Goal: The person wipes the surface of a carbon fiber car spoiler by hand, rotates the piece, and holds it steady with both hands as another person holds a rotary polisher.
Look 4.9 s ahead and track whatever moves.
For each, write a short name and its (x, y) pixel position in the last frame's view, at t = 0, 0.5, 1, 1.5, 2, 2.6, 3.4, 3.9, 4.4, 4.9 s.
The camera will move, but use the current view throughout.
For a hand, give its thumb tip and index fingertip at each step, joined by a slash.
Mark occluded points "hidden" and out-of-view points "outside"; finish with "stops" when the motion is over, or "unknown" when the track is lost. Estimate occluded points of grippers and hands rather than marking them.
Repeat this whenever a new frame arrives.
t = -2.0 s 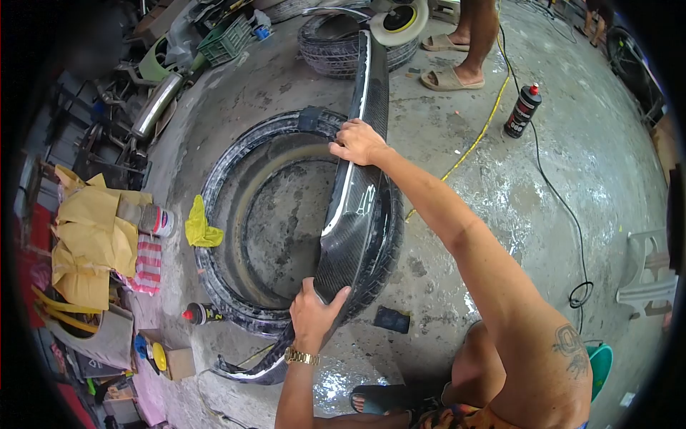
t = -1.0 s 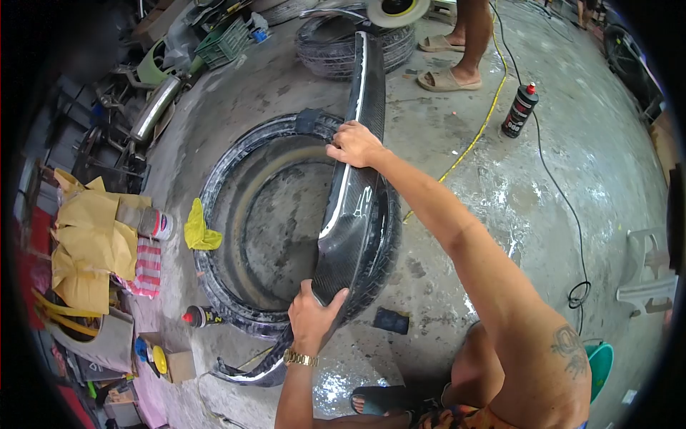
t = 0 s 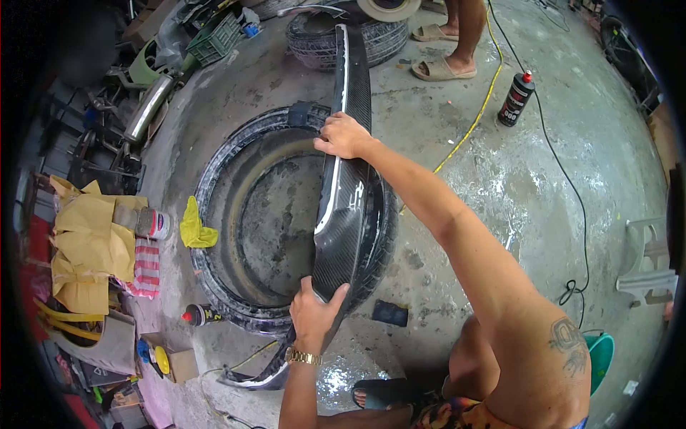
black carbon fiber car spoiler: (349, 138) (351, 138) (358, 140) (364, 122) (367, 103) (366, 97) (364, 94) stops
left hand: (346, 285)/(309, 277) (343, 286)/(309, 274) (338, 289)/(305, 275) (374, 185)/(325, 164) (375, 179)/(329, 158) (377, 175)/(329, 157) (378, 174)/(329, 152) (377, 176)/(330, 152) (377, 174)/(329, 153) (375, 174)/(328, 157)
right hand: (315, 141)/(327, 140) (316, 141)/(329, 141) (324, 143)/(336, 144) (323, 144)/(339, 144) (335, 93)/(335, 85) (344, 94)/(348, 90) (342, 93)/(343, 93) (336, 88)/(345, 92) stops

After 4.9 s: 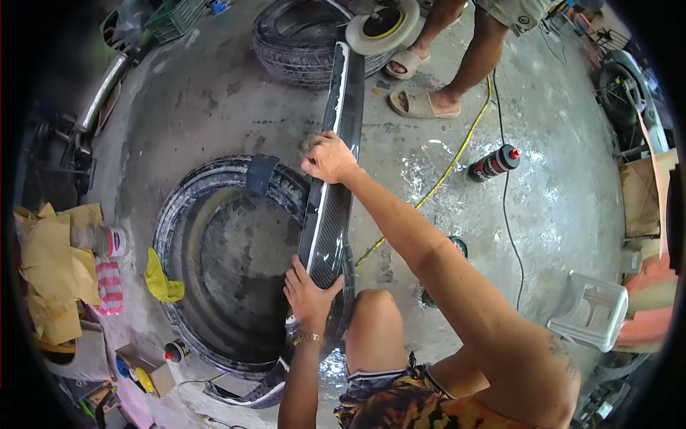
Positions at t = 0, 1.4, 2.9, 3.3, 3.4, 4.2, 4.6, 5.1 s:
black carbon fiber car spoiler: (332, 173) (331, 177) (331, 180) (331, 184) stops

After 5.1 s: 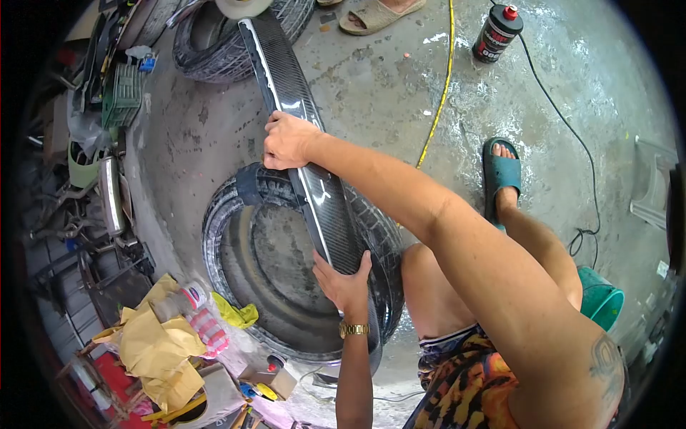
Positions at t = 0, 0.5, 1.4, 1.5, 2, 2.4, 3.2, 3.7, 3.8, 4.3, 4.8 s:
right hand: (267, 157)/(283, 147) (266, 158)/(283, 148) (267, 158)/(281, 147) (267, 158)/(281, 147) (268, 158)/(283, 149) (268, 155)/(286, 148) (271, 174)/(285, 160) stops

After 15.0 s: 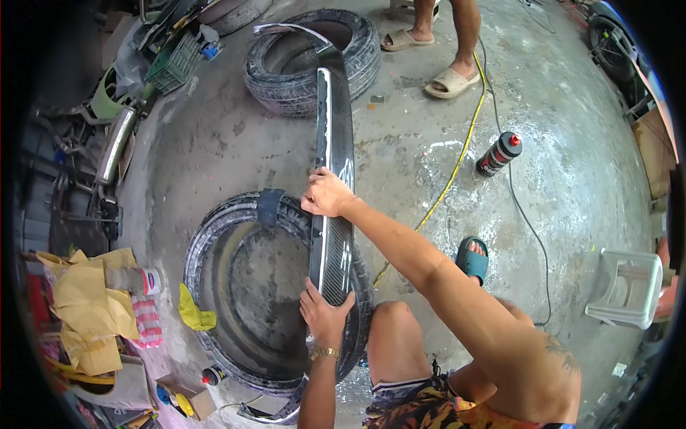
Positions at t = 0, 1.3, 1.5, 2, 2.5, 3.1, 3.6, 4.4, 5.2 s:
black carbon fiber car spoiler: (333, 201) (353, 226) (356, 231) (360, 220) (366, 202) (359, 191) (366, 197) (361, 221) (357, 221)
left hand: (352, 293)/(307, 278) (358, 299)/(313, 277) (358, 301)/(315, 279) (362, 299)/(319, 278) (362, 293)/(322, 274) (347, 288)/(319, 276) (343, 278)/(320, 277) (344, 273)/(322, 282) (344, 274)/(319, 285)
right hand: (303, 199)/(315, 200) (339, 211)/(334, 195) (340, 221)/(332, 199) (337, 234)/(339, 208) (335, 212)/(343, 209) (339, 215)/(345, 213) (343, 214)/(348, 210) (366, 162)/(365, 145) (351, 143)/(352, 142)

